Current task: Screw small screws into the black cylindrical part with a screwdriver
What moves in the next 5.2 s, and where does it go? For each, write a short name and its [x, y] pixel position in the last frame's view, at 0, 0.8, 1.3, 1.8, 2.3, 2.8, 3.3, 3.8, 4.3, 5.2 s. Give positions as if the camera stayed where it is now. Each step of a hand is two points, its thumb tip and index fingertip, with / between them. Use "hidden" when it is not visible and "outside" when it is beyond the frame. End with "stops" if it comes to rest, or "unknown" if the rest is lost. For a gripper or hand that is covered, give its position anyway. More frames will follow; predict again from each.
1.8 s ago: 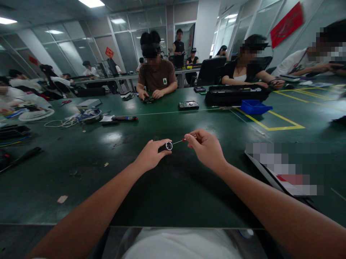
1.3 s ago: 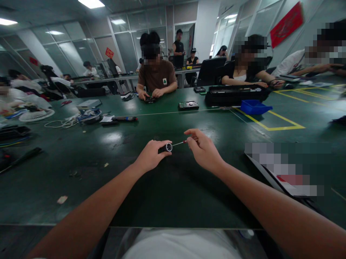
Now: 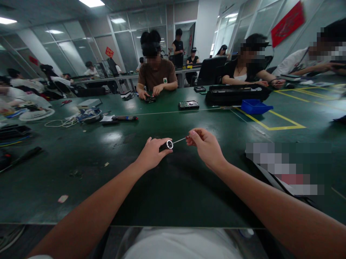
small red-handled screwdriver: [187, 137] [186, 141] [186, 141] [184, 139] [188, 138] [187, 137] [185, 141] [186, 140] [192, 136] [198, 129]
black cylindrical part with silver rim: [167, 145] [166, 146] [166, 146] [165, 146] [168, 145] [167, 146] [166, 145] [166, 144] [168, 145] [178, 157]
left hand: [171, 150]/[172, 140] [170, 151]/[172, 141] [171, 151]/[172, 141] [170, 150]/[171, 141] [171, 151]/[173, 140] [171, 151]/[172, 140] [170, 150]/[172, 139] [170, 149]/[171, 139] [172, 149]/[173, 139] [185, 161]/[186, 155]
right hand: [190, 131]/[188, 134] [188, 135]/[185, 138] [189, 137]/[185, 133] [187, 135]/[187, 135] [192, 129]/[190, 134] [188, 131]/[187, 136] [188, 135]/[185, 142] [189, 135]/[186, 134] [195, 127]/[195, 133] [205, 123]/[201, 125]

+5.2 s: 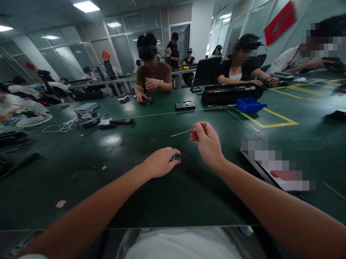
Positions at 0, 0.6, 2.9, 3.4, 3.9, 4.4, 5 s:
small red-handled screwdriver: [190, 130] [189, 131] [186, 134] [187, 134] [187, 134] [190, 130] [181, 137]
black cylindrical part with silver rim: [173, 158] [159, 149] hidden hidden hidden hidden hidden
black cylindrical part with silver rim: hidden hidden hidden hidden [47, 148] [150, 135] [163, 146]
left hand: [180, 161]/[181, 156] [166, 152]/[164, 150] unknown
right hand: [196, 124]/[193, 127] [195, 124]/[192, 128] [191, 126]/[189, 131] [192, 126]/[189, 130] [192, 126]/[189, 130] [195, 125]/[191, 128] [183, 133]/[181, 135]

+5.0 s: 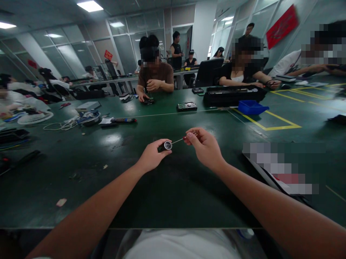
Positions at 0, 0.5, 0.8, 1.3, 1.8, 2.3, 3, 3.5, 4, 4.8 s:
right hand: [188, 134]/[185, 135] [184, 140]/[183, 140] [186, 136]/[183, 138] [185, 136]/[181, 134] [184, 137]/[183, 133] [191, 128]/[189, 134] [186, 136]/[184, 138] [186, 136]/[183, 137] [189, 134]/[184, 136] [192, 129]/[189, 135]

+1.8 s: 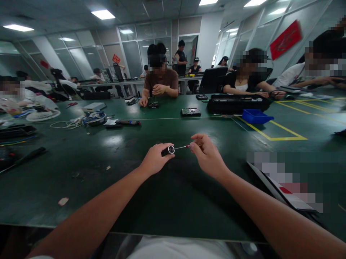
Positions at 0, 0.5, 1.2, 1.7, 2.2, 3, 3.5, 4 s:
small red-handled screwdriver: [188, 146] [193, 143] [189, 146] [189, 148] [190, 148] [193, 145] [196, 143] [198, 141]
right hand: [191, 143]/[189, 139] [198, 135]/[195, 140] [193, 142]/[190, 144] [192, 142]/[189, 143] [195, 141]/[190, 142] [198, 135]/[195, 141] [202, 135]/[198, 139] [205, 133]/[200, 137]

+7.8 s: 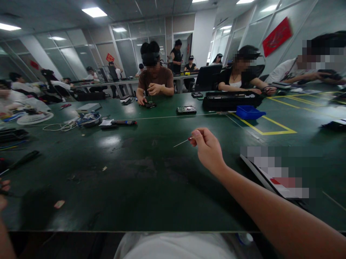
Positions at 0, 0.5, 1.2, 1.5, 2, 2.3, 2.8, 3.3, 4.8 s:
small red-handled screwdriver: [190, 139] [189, 139] [189, 142] [189, 140] [186, 140] [186, 140] [185, 142] stops
black cylindrical part with silver rim: hidden hidden [164, 143] [168, 149] stops
right hand: [195, 131]/[191, 135] [195, 131]/[191, 135] [191, 132]/[190, 139] [193, 133]/[190, 135] [190, 135]/[188, 137] [189, 135]/[188, 138] [187, 136]/[189, 142] [187, 138]/[185, 143] [184, 137]/[187, 144]

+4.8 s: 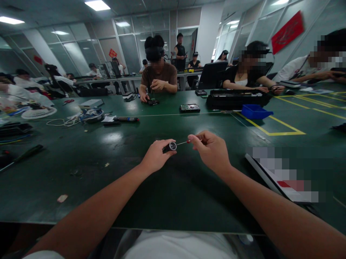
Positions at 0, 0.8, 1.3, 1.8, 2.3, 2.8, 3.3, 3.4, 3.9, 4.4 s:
right hand: [189, 135]/[192, 142] [193, 136]/[188, 135] [197, 130]/[194, 136] [198, 131]/[194, 136] [190, 137]/[190, 141] [193, 137]/[188, 137] [193, 135]/[192, 136] [196, 131]/[194, 136] [195, 132]/[193, 136] [193, 137]/[191, 138]

